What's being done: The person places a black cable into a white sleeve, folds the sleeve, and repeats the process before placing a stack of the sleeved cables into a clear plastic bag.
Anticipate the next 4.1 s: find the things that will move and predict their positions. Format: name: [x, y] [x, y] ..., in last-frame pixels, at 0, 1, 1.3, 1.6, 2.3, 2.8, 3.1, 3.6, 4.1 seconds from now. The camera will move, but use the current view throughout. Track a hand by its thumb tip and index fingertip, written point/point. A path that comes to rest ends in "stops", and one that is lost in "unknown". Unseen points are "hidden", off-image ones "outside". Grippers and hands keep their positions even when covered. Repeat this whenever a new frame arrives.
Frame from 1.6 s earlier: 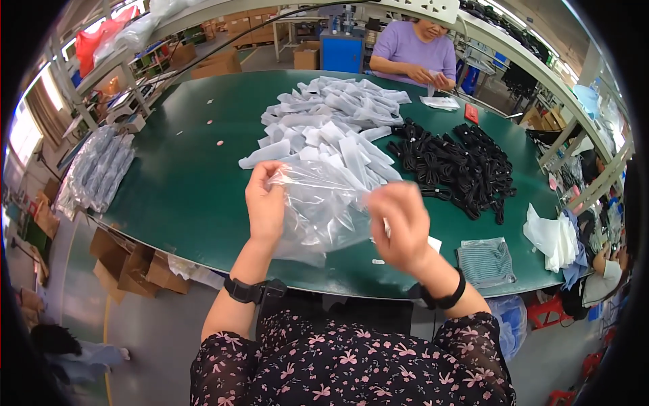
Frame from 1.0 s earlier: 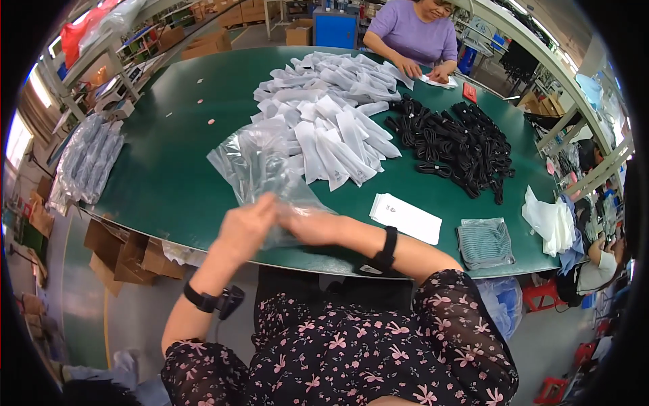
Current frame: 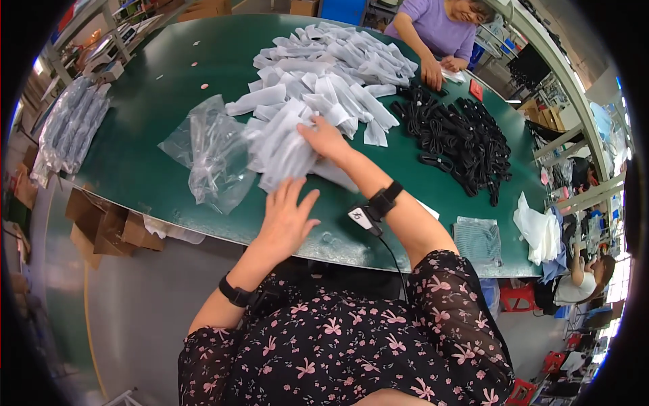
white sleeved cable: hidden [300, 197] [301, 216] [311, 220] [318, 226] [320, 240] [321, 240] [323, 255] [323, 246]
white sleeved cable: hidden [334, 168] [334, 168] [328, 180] [314, 209] [318, 223] [321, 224] [326, 240] [323, 230]
white sleeved cable: hidden [323, 141] [323, 141] [323, 141] [323, 141] [313, 149] [308, 208] [326, 229] [325, 221]
white sleeved cable: hidden hidden hidden hidden [323, 162] [331, 169] [331, 169] [318, 177] [297, 190]
left hand: [311, 223]/[314, 197] [294, 213]/[282, 194] [299, 223]/[291, 199] [298, 234]/[294, 218] [299, 237]/[299, 222] [305, 247]/[300, 225] [307, 242]/[299, 221] [308, 257]/[310, 221] [309, 251]/[303, 219]
right hand: [299, 132]/[313, 123] [301, 222]/[296, 207] [320, 213]/[310, 204] [321, 187]/[310, 180] [329, 189]/[323, 184] [342, 154]/[341, 147] [332, 208]/[336, 199] [331, 192]/[332, 178] [329, 180]/[330, 178]

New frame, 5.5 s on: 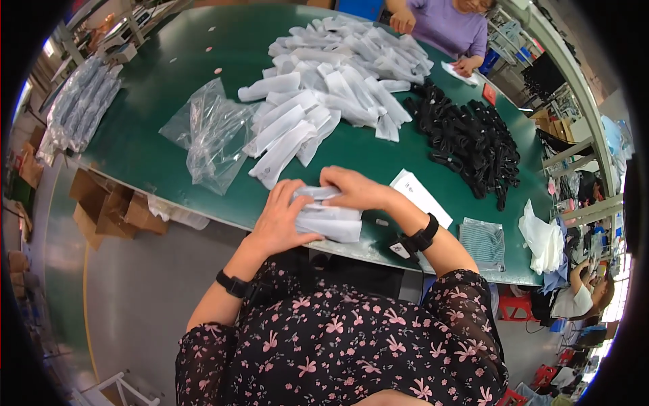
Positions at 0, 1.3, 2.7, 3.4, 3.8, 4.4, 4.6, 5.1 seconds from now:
clear plastic bag: [210, 134] [210, 134] [210, 134] [210, 134] [210, 134] [177, 154] [163, 155] [219, 171]
stack of white sleeved cables: hidden [324, 215] [322, 202] [322, 202] [309, 199] [248, 168] [225, 155] [207, 154]
left hand: [314, 237]/[309, 200] [311, 244]/[309, 198] [317, 209]/[305, 168] [309, 190]/[307, 171] [212, 174]/[189, 161] [202, 187]/[213, 168] [216, 195]/[227, 176] [240, 216]/[248, 189]
right hand: [321, 204]/[325, 188] [332, 192]/[329, 184] [325, 238]/[326, 176] [327, 226]/[314, 181] [327, 217]/[311, 175] [229, 164]/[231, 158] [223, 158]/[221, 156] [210, 177]/[222, 138]

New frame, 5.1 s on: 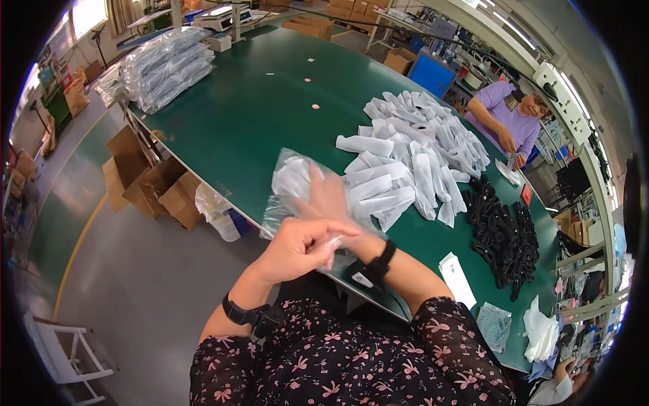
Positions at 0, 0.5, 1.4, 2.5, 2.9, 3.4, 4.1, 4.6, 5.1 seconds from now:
clear plastic bag: [309, 203] [297, 188] stops
stack of white sleeved cables: [296, 181] [295, 165] [296, 160] stops
white sleeved cable: hidden hidden hidden hidden [379, 241] [386, 256] [387, 276] stops
white sleeved cable: hidden hidden hidden hidden [380, 219] [391, 222] [384, 238] [396, 257] [398, 262]
left hand: [336, 254]/[353, 234] [320, 236]/[308, 212] [277, 233]/[278, 229] [266, 236]/[267, 229] [350, 271]/[359, 267] [381, 266]/[388, 253] [373, 276]/[377, 262] [369, 276]/[372, 265] [369, 278]/[378, 262]
right hand: [291, 203]/[312, 172] [291, 186]/[319, 158] [294, 199]/[298, 167] [388, 201]/[383, 183] [391, 238]/[391, 213] [403, 261]/[401, 252] [397, 247]/[397, 244] [402, 266]/[406, 269] [378, 212]/[381, 202]

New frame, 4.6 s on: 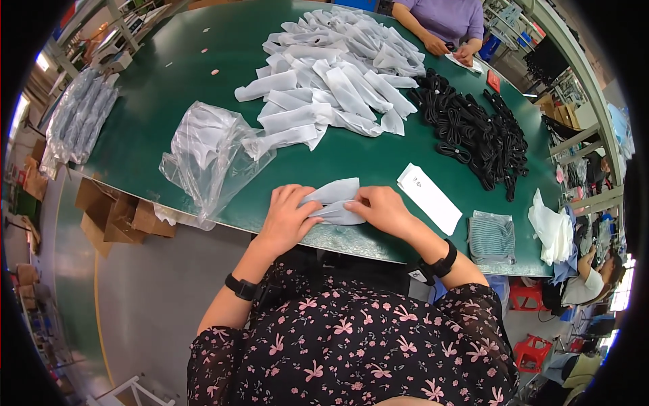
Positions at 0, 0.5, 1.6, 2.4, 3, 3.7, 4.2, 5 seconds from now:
white sleeved cable: [338, 213] [337, 218] [340, 220] [341, 221] [343, 227] [345, 227] [345, 230] hidden
white sleeved cable: [333, 193] [335, 198] [333, 207] [334, 205] [334, 208] [341, 209] [341, 214] hidden
white sleeved cable: [287, 137] [283, 140] [327, 192] [336, 189] [338, 198] [342, 196] [341, 199] hidden
white sleeved cable: [294, 119] [294, 119] [294, 119] [294, 119] [322, 181] [339, 183] [340, 185] hidden
white sleeved cable: hidden hidden [352, 123] [352, 123] [352, 123] [337, 118] [340, 139] hidden
left hand: [319, 221]/[317, 209] [321, 223]/[321, 203] [323, 228]/[322, 207] [326, 229]/[320, 195] [326, 227]/[318, 195] [325, 233]/[323, 196] [327, 236]/[321, 187] [326, 238]/[323, 190]
right hand: [355, 198]/[363, 199] [306, 147]/[305, 136] [348, 191]/[343, 180] [335, 147]/[326, 135] [346, 185]/[343, 172] [341, 127]/[342, 112] [360, 135]/[360, 134] [347, 212]/[335, 174]

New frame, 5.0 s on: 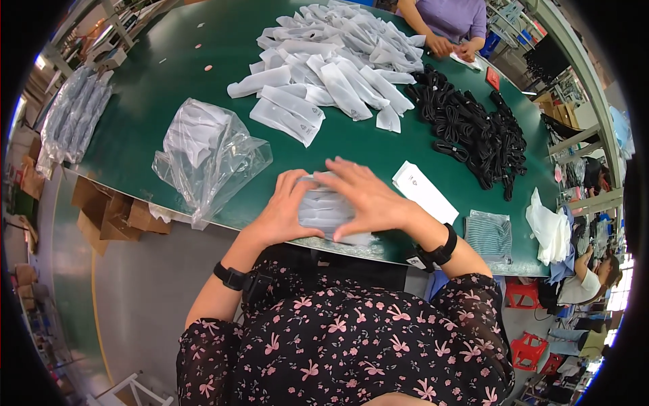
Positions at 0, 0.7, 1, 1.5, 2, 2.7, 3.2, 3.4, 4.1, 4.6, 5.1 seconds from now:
stack of white sleeved cables: [328, 209] [323, 199] [321, 199] [256, 191] [202, 177] [177, 170] [165, 162] stops
white sleeved cable: hidden hidden hidden hidden hidden hidden [287, 100] [300, 113] [328, 144] [343, 197] [336, 211]
white sleeved cable: hidden hidden hidden hidden hidden hidden [271, 114] [283, 122] [309, 153] [331, 180] [332, 182]
left hand: [321, 235]/[318, 186] [302, 180]/[311, 169] [303, 189]/[307, 174] [206, 199]/[200, 191] [208, 184]/[206, 172] [231, 209]/[233, 196] [259, 246]/[257, 237] [289, 232]/[289, 226] [303, 193]/[291, 166] [321, 210]/[324, 190] [315, 220]/[320, 203]
right hand: [342, 209]/[330, 171] [332, 221]/[318, 180] [337, 219]/[319, 179] [278, 207]/[265, 162] [201, 181]/[204, 178] [196, 197]/[194, 158] [280, 146]/[278, 139] [275, 115]/[275, 97] [338, 123]/[339, 123] [368, 185]/[369, 171] [354, 213]/[344, 192]

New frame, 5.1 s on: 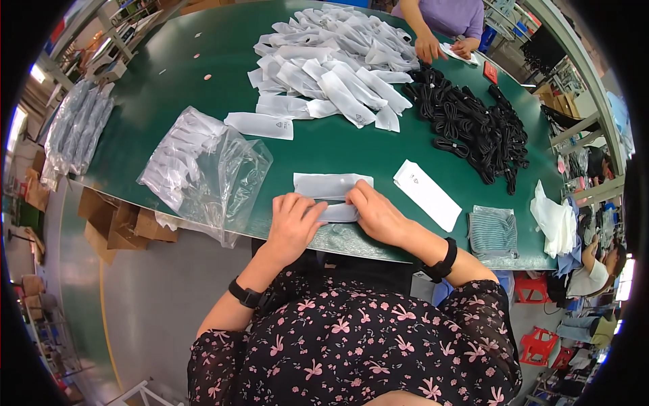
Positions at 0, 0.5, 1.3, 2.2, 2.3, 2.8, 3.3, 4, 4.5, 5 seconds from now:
white sleeved cable: [337, 213] [348, 218] [348, 219] [347, 220] [348, 221] [348, 219] [349, 220] [351, 224] stops
white sleeved cable: [332, 185] [327, 191] [345, 205] [343, 204] [345, 205] [345, 205] [344, 205] [347, 209] stops
white sleeved cable: [324, 108] [324, 108] [330, 132] [328, 192] [333, 192] [342, 190] [339, 192] [341, 198] stops
white sleeved cable: hidden hidden [334, 108] [334, 108] [334, 108] [336, 90] [338, 173] [335, 191] [331, 194] [340, 192]
white sleeved cable: [260, 126] [260, 126] [260, 126] [260, 126] [260, 126] [260, 126] [260, 126] [260, 126] [297, 145] [315, 149]
left hand: [317, 223]/[321, 206] [316, 219]/[322, 208] [321, 229]/[326, 200] [325, 227]/[326, 205] [325, 230]/[327, 207] [328, 229]/[325, 196] [327, 224]/[325, 194] [330, 232]/[328, 202] stops
right hand: [355, 214]/[343, 194] [352, 193]/[349, 180] [331, 160]/[328, 145] [356, 188]/[349, 183] [354, 179]/[346, 171] [333, 99]/[337, 92] [358, 159]/[357, 160] [310, 141]/[296, 131] [315, 171]/[298, 164] [336, 149]/[338, 136]

